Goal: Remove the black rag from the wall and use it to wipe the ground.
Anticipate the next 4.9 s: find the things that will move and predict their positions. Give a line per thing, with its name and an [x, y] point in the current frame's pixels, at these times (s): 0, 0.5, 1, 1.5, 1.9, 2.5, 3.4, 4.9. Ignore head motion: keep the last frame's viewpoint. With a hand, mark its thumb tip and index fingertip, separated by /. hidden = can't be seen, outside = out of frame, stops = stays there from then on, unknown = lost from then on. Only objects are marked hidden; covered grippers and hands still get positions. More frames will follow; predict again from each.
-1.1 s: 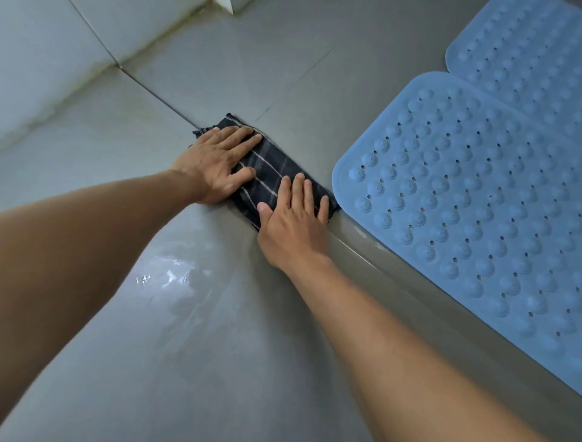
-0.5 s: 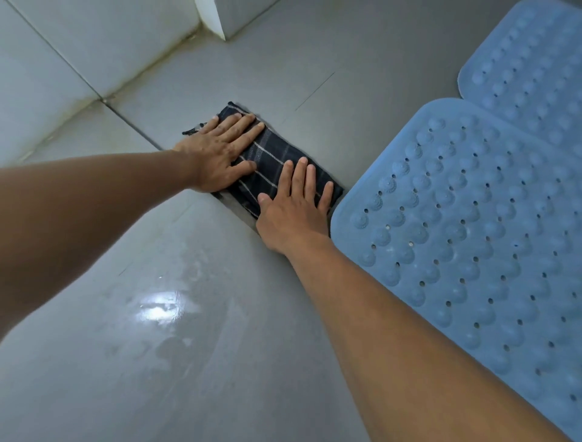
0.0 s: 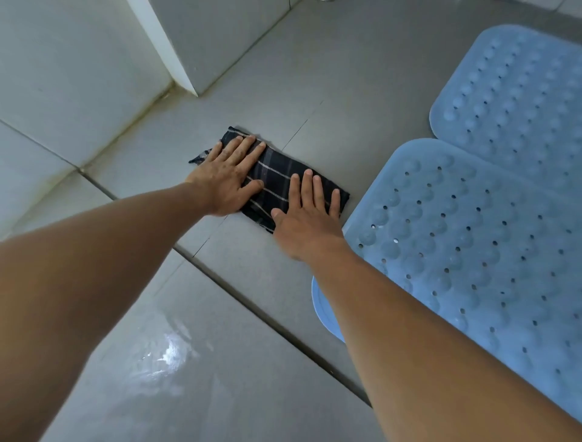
black plaid rag: [273, 180] [275, 175] [275, 172] [314, 134] [337, 106] [376, 65] [395, 43] outside
left hand: [265, 179]/[262, 140] [264, 176]/[261, 138] [263, 171]/[261, 135] [304, 131]/[303, 99] [329, 100]/[332, 71] [368, 59]/[369, 32] [388, 35]/[384, 12] outside
right hand: [279, 206]/[299, 172] [280, 201]/[306, 168] [285, 188]/[317, 165] [324, 148]/[352, 129] [344, 121]/[371, 103] [388, 76]/[411, 62] [409, 46]/[431, 33] outside

